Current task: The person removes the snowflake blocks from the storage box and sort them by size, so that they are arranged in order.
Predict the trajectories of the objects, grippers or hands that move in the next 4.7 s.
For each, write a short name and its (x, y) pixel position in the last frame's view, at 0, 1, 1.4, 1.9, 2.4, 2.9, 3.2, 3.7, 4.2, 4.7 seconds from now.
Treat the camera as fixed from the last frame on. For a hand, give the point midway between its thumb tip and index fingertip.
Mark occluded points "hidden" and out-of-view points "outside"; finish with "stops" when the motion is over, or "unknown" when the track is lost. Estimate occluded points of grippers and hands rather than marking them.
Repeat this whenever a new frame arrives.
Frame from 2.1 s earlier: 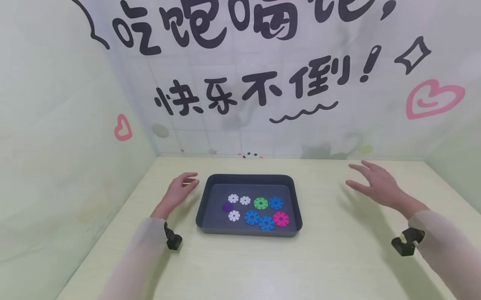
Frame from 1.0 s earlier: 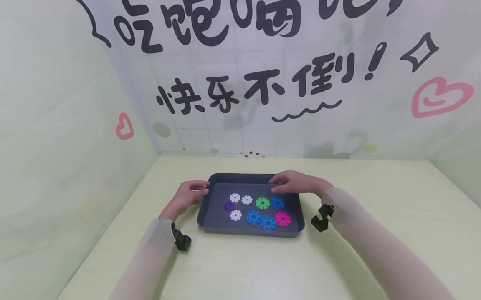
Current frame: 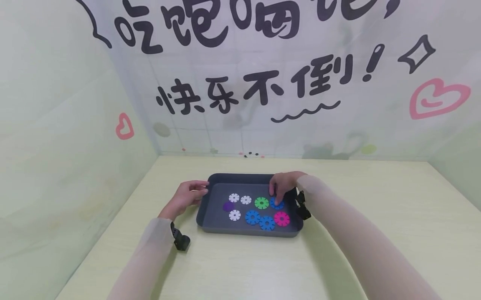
blue snowflake block: (277, 203) (276, 195) (303, 194) (308, 207) stops
right hand: (275, 200) (277, 193) (304, 191) (311, 206) (309, 208) (302, 197) (298, 194) (276, 192) (258, 198) (259, 203)

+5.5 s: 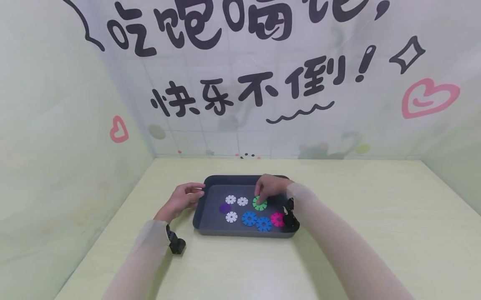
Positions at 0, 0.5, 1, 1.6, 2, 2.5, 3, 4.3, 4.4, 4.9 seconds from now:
green snowflake block: (260, 203) (271, 198) (297, 192) (321, 209) stops
right hand: (258, 201) (268, 196) (295, 190) (320, 206) (320, 207) (314, 203) (277, 199) (249, 217) stops

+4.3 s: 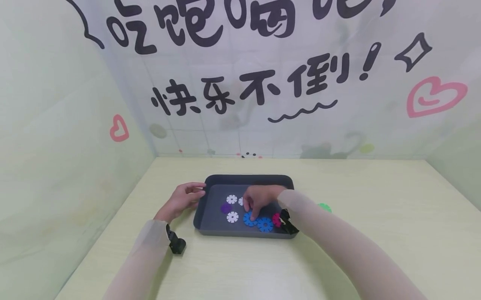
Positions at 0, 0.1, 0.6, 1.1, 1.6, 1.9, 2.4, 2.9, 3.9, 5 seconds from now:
blue snowflake block: (250, 219) (250, 219) (252, 219) (273, 202) (319, 200) (341, 207) (343, 210) (344, 213) hidden hidden
right hand: (250, 217) (249, 217) (252, 216) (274, 200) (323, 199) (345, 205) (346, 209) (346, 211) (275, 211) (265, 226)

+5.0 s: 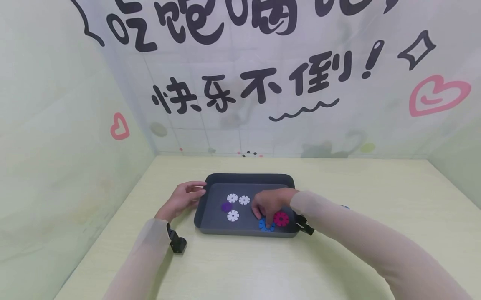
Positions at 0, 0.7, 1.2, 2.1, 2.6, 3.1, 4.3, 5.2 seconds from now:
blue snowflake block: (267, 224) (268, 222) (288, 205) (367, 213) (365, 215) (366, 215) hidden (366, 214)
right hand: (265, 225) (266, 221) (288, 203) (368, 210) (366, 214) (366, 213) (305, 206) (275, 215)

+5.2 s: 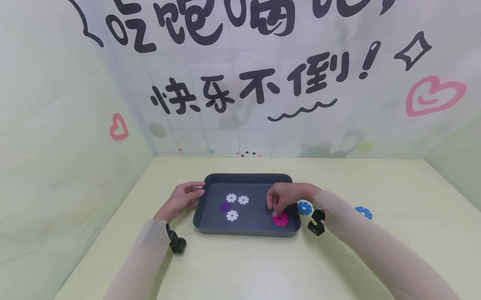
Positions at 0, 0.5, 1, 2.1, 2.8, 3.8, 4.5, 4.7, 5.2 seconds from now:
pink snowflake block: (280, 218) (280, 218) (280, 218) (294, 202) (365, 205) (384, 216) stops
right hand: (274, 214) (276, 216) (278, 218) (295, 202) (367, 204) (383, 213) (331, 201) (307, 200) (263, 197)

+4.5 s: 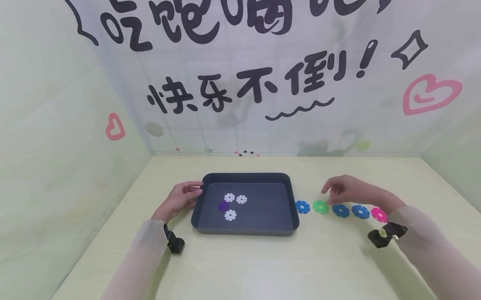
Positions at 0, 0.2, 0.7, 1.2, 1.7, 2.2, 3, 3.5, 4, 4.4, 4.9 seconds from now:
small white snowflake block: (241, 199) (241, 199) (241, 199) (241, 199) (242, 199) (243, 198) (284, 192) (350, 194) (399, 212) (400, 216) (400, 217)
right hand: (328, 200) (305, 199) (261, 196) (243, 197) (242, 201) (244, 200) (285, 191) (351, 194) (398, 210) (399, 213) (399, 215)

